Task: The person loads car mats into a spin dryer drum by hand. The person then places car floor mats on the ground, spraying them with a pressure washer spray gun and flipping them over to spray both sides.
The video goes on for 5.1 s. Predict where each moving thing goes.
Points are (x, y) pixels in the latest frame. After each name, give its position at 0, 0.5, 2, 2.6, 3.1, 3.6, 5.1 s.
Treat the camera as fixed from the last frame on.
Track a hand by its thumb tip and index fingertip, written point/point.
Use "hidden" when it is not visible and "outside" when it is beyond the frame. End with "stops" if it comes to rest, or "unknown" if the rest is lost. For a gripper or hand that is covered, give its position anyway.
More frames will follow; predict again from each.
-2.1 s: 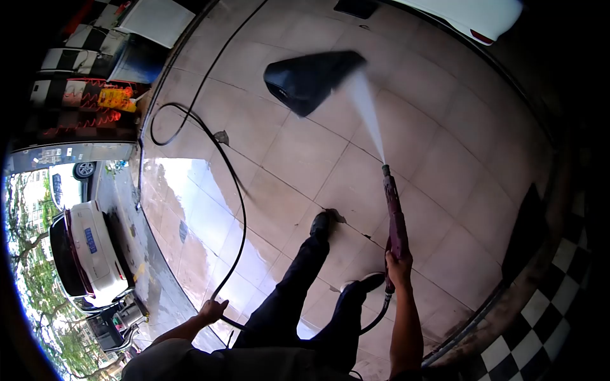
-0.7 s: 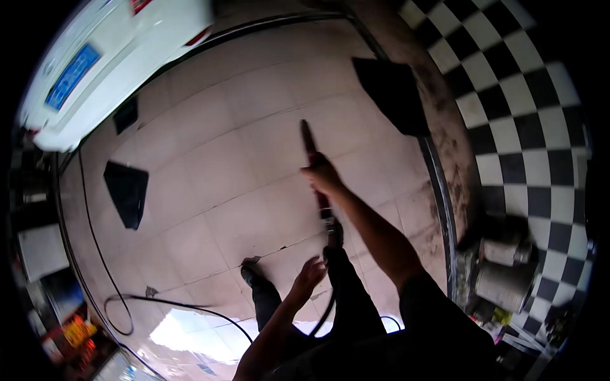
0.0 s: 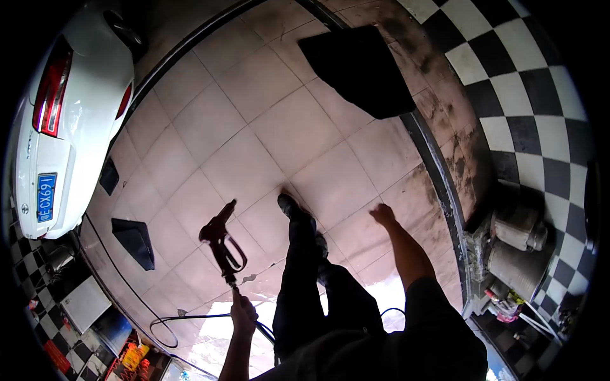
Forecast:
dark red pressure washer spray gun: (220, 240) (215, 208) (235, 206) (330, 190) (277, 189) (303, 174) (266, 157)
black pressure washer hose: (214, 315) (245, 242) (217, 302) (248, 329) (216, 325) (196, 318) (189, 298)
left hand: (234, 290)/(242, 304) (236, 261)/(245, 273) (269, 255)/(267, 261) (277, 319)/(278, 317) (233, 338)/(241, 351) (215, 337)/(216, 337) (209, 321)/(210, 320)
right hand: (367, 210)/(374, 210) (388, 150)/(392, 149) (243, 208)/(251, 197) (321, 210)/(327, 203) (280, 212)/(282, 204) (298, 195)/(304, 184) (271, 174)/(272, 157)

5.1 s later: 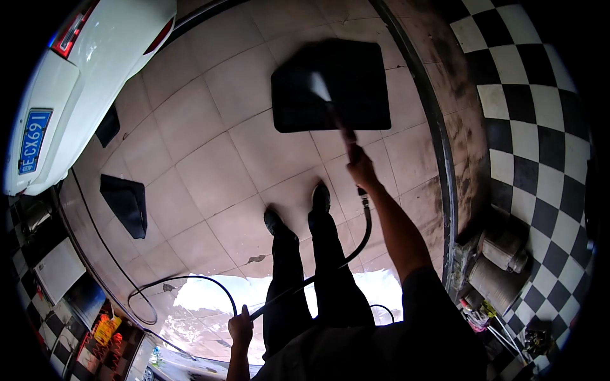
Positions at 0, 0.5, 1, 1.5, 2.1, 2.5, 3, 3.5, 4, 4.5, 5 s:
dark red pressure washer spray gun: (350, 143) (336, 148) (321, 147) (325, 170) (395, 163) (338, 125) (340, 106) (339, 84) (377, 73) (395, 122) (401, 149)
black pressure washer hose: (221, 287) (215, 289) (216, 292) (218, 289) (224, 284) (224, 277) (223, 267) (204, 246) (189, 233) (182, 236) (198, 251)
left hand: (248, 313)/(246, 312) (247, 308)/(250, 318) (250, 307)/(256, 322) (242, 311)/(247, 328) (244, 298)/(248, 316) (251, 301)/(248, 297) (255, 278)/(260, 295) (228, 252)/(235, 275) (204, 243)/(211, 268) (181, 253)/(189, 278) (200, 275)/(207, 296)
right hand: (352, 162)/(356, 145) (344, 170)/(346, 151) (329, 171)/(328, 151) (334, 191)/(334, 174) (386, 182)/(393, 171) (346, 148)/(348, 133) (343, 125)/(353, 116) (338, 97)/(349, 95) (365, 86)/(376, 89) (383, 127)/(386, 132) (389, 161)/(393, 160)

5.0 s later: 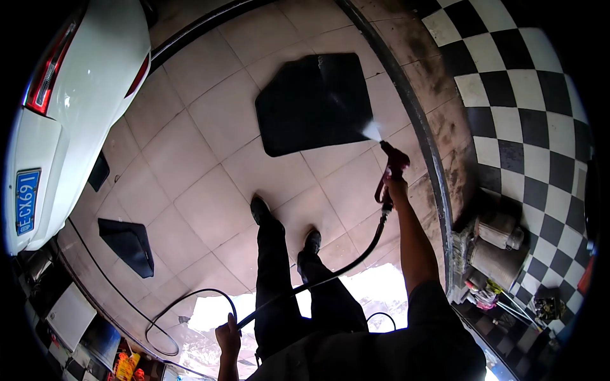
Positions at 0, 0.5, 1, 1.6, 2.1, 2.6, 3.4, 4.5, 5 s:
dark red pressure washer spray gun: (394, 167) (386, 163) (379, 146) (377, 123) (336, 134) (327, 162) (372, 190) (355, 188) (311, 150)
black pressure washer hose: (223, 294) (242, 307) (236, 302) (229, 289) (227, 292) (235, 302) (253, 319) (251, 308) (229, 290)
left hand: (231, 315)/(240, 332) (259, 329)/(265, 344) (255, 321)/(262, 337) (254, 304)/(261, 321) (258, 306)/(263, 324) (272, 316)/(275, 332) (285, 332)/(286, 342) (276, 330)/(272, 335) (249, 306)/(253, 325)
right hand: (384, 179)/(387, 178) (379, 184)/(381, 180) (372, 169)/(374, 165) (369, 141)/(372, 138) (340, 158)/(343, 149) (341, 187)/(340, 176) (371, 213)/(373, 205) (360, 213)/(363, 204) (326, 176)/(327, 165)

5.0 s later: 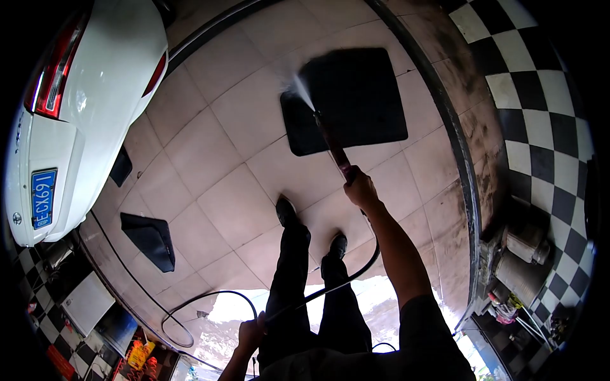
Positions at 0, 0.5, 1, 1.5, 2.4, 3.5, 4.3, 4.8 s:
dark red pressure washer spray gun: (336, 152) (359, 125) (405, 147) (419, 173) (417, 157) (404, 183) (425, 191) (422, 174)
black pressure washer hose: (243, 296) (237, 288) (241, 288) (245, 293) (369, 257) (368, 307) (382, 313) (274, 308)
large black car floor mat: (344, 102) (344, 102) (344, 102) (344, 102) (344, 102) (323, 47) (335, 108) (335, 108)
left hand: (262, 314)/(264, 332) (260, 307)/(257, 304) (256, 302)/(258, 319) (263, 323)/(262, 336) (284, 170)/(277, 176) outside (356, 233)/(347, 229) (291, 346)/(292, 359)
right hand: (352, 181)/(354, 169) (363, 153)/(367, 142) (395, 175)/(400, 167) (406, 196)/(409, 192) (407, 176)/(409, 172) (400, 208)/(400, 201) (420, 213)/(420, 203) (416, 202)/(414, 190)

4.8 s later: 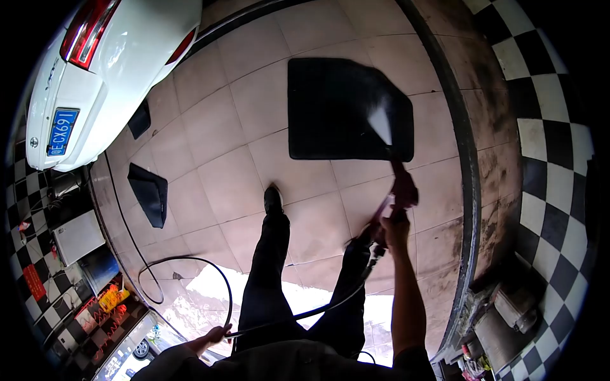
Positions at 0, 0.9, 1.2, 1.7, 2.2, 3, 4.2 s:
dark red pressure washer spray gun: (400, 193) (383, 225) (346, 216) (332, 181) (361, 158) (395, 174) (389, 123)
black pressure washer hose: (227, 284) (227, 291) (226, 294) (220, 285) (210, 268) (216, 265) (210, 233)
left hand: (230, 324)/(228, 337) (253, 319)/(248, 328) (257, 325)/(251, 332) (247, 309)/(246, 322) (233, 291)/(233, 304) (229, 304)/(224, 294) (232, 242)/(231, 265)
right hand: (384, 221)/(388, 207) (379, 249)/(382, 240) (355, 247)/(358, 235) (341, 216)/(345, 202) (359, 185)/(364, 174) (383, 197)/(388, 192) (383, 139)/(390, 138)

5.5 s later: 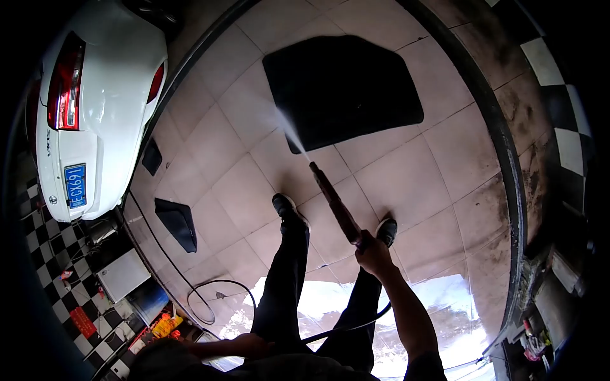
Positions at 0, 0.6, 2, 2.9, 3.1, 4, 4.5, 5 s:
dark red pressure washer spray gun: (343, 214) (341, 195) (388, 211) (375, 213) (379, 208) (459, 225) (410, 261) (281, 299)
black pressure washer hose: (245, 289) (324, 305) (339, 285) (338, 292) (334, 296) (317, 356) (268, 352) (202, 322)
large black car floor mat: (340, 90) (340, 90) (339, 96) (340, 92) (342, 88) (296, 159) (153, 299) (141, 253)
left hand: (273, 347)/(266, 346) (288, 187)/(284, 190) (294, 145)/(289, 150) (336, 149)/(337, 156) (339, 145)/(339, 152) (224, 183)/(226, 182) (114, 305)/(115, 307) (174, 257)/(178, 255)
right hand: (364, 247)/(364, 236) (350, 228)/(353, 215) (374, 232)/(378, 227) (363, 234)/(366, 229) (366, 228)/(370, 222) (441, 251)/(448, 231) (400, 291)/(409, 262) (289, 315)/(299, 306)

